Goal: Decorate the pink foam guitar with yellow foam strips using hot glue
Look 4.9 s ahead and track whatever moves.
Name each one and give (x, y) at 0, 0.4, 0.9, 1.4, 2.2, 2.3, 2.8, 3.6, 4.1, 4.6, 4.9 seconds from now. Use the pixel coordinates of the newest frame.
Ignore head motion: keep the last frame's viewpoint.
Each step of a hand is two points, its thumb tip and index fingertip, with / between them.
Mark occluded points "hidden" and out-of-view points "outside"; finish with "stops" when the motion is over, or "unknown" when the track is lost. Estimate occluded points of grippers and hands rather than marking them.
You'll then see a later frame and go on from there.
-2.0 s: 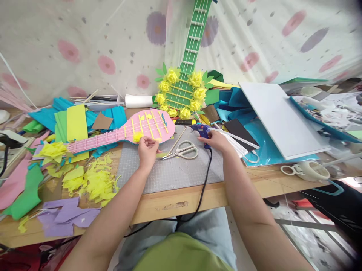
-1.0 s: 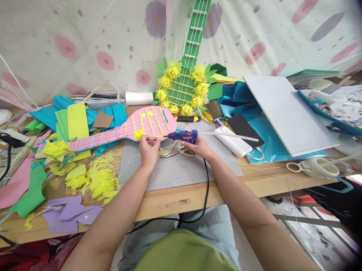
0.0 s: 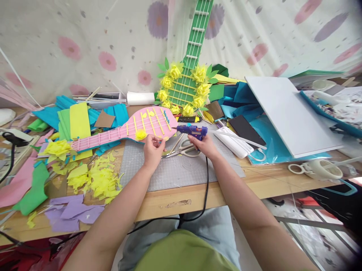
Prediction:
blue hot glue gun: (195, 131) (207, 128) stops
small yellow petal piece: (162, 139) (166, 139) (168, 137) (171, 138) (170, 134) (169, 133) (147, 128) (142, 134) stops
left hand: (165, 140)/(157, 141) (166, 141)/(159, 139) (169, 139)/(161, 133) (169, 142)/(170, 129) (168, 138)/(165, 126) (168, 139)/(166, 126) (148, 130)/(149, 125) (141, 135)/(143, 135) stops
right hand: (188, 135)/(191, 140) (200, 130)/(203, 135) (203, 135)/(212, 135) (175, 138)/(174, 133) (170, 137)/(172, 132) (170, 137)/(171, 134) (172, 128)/(173, 128) (155, 127)/(155, 128) (149, 130)/(147, 130) (147, 132)/(146, 131) (145, 130)/(146, 131)

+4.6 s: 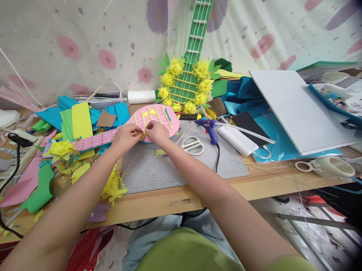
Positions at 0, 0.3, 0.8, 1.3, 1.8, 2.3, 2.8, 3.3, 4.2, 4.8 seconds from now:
thin wooden stick: (184, 135) (184, 135) (184, 135) (184, 135) (180, 122) (164, 120) stops
right hand: (148, 130)/(147, 130) (146, 129)/(147, 130) (175, 130)/(172, 131) (182, 140)/(178, 141) (182, 118)/(184, 116) (161, 118)/(166, 117) (161, 117)/(165, 115) (159, 117)/(163, 115) (165, 116)/(169, 114) (162, 116)/(166, 114)

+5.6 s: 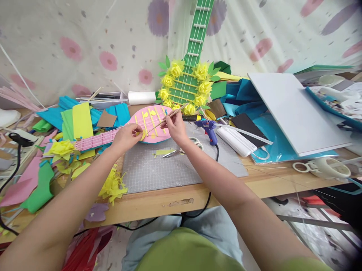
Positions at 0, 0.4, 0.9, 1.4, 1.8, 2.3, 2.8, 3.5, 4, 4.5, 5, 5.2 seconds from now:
blue hot glue gun: (208, 126) (208, 126) (208, 126) (208, 126) (208, 126) (208, 126) (207, 126) (197, 130) (193, 133) (193, 133) (193, 133) (197, 130)
thin wooden stick: (165, 119) (163, 120) (177, 122) (192, 143) (182, 149) stops
small yellow petal piece: (154, 135) (154, 135) (154, 135) (154, 135) (154, 135) (156, 134) (164, 129) (165, 132) (166, 134) stops
left hand: (142, 134)/(142, 134) (142, 134)/(142, 134) (143, 131)/(143, 130) (152, 134)/(155, 134) (151, 136)/(153, 136) (152, 133)/(154, 135) (166, 131)/(162, 125) (166, 133)/(158, 131) (168, 133)/(159, 131) (168, 134)/(160, 132) stops
right hand: (165, 114)/(169, 114) (162, 116)/(166, 115) (177, 114)/(180, 114) (186, 136)/(188, 132) (187, 136)/(189, 132) (209, 141)/(219, 145) (203, 133)/(207, 134) (191, 136)/(193, 140) (187, 140)/(187, 136) (187, 140)/(188, 136) (187, 140)/(188, 137) (191, 136)/(194, 138)

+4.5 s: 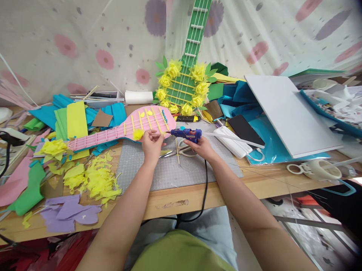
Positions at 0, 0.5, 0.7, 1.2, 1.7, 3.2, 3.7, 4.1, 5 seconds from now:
blue hot glue gun: (189, 134) (189, 134) (193, 131) (204, 127) stops
small yellow petal piece: (162, 135) (164, 135) (164, 134) (160, 133) (120, 129) (127, 141) (133, 140) (134, 139) (135, 138)
left hand: (164, 134)/(156, 132) (167, 135)/(157, 133) (166, 135)/(158, 133) (162, 135)/(155, 132) (120, 131)/(109, 133) (128, 141)/(117, 138) (134, 141)/(125, 139) (134, 141)/(125, 139) (135, 140)/(129, 137)
right hand: (183, 141)/(184, 136) (183, 141)/(184, 137) (187, 136)/(190, 139) (198, 132)/(204, 135) (200, 136)/(211, 132) (137, 136)/(134, 132) stops

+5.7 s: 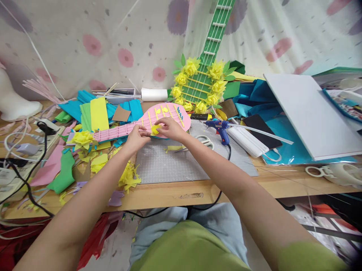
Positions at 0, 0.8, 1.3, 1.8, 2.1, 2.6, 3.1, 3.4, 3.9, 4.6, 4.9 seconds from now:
thin wooden stick: (192, 142) (192, 142) (194, 145) (198, 134) (186, 143) (180, 140) (173, 144) (171, 144) (193, 128) (181, 129) (184, 128)
left hand: (151, 139)/(145, 130) (156, 135)/(148, 130) (156, 134)/(149, 128) (155, 134)/(148, 128) (155, 134)/(149, 126) (154, 133)/(149, 125) (149, 132)/(148, 125) (146, 131)/(145, 124) (147, 134)/(146, 126) (150, 132)/(144, 126) (147, 132)/(142, 125)
right hand: (158, 129)/(155, 127) (198, 139)/(190, 138) (191, 134)/(194, 137) (192, 131)/(196, 131) (177, 142)/(172, 141) (176, 140)/(171, 138) (171, 144)/(165, 141) (169, 145)/(163, 143) (187, 125)/(184, 131) (175, 126)/(174, 130) (184, 124)/(181, 129)

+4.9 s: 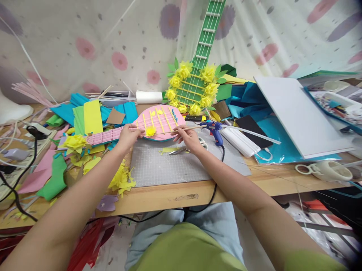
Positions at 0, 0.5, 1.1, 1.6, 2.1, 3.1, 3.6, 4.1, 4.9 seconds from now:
thin wooden stick: (177, 130) (191, 134) (182, 145) (181, 140) (178, 143) (178, 143) (178, 143) (178, 143) hidden
small yellow petal piece: (153, 114) (153, 114) (153, 114) (153, 109) (153, 112) (162, 110) (182, 129) (182, 132) (183, 136)
left hand: (142, 134)/(137, 128) (134, 126)/(131, 123) (145, 114)/(143, 114) (151, 114)/(155, 109) (151, 116)/(151, 115) (166, 114)/(160, 111) (187, 133)/(180, 131) (188, 135)/(182, 132) (189, 137)/(183, 139)
right hand: (177, 126)/(175, 131) (186, 129)/(190, 134) (187, 131)/(188, 140) (187, 132)/(189, 139) (188, 131)/(190, 139) (189, 131)/(191, 137) (187, 130)/(186, 134) (186, 131)/(187, 136) (186, 135)/(188, 140)

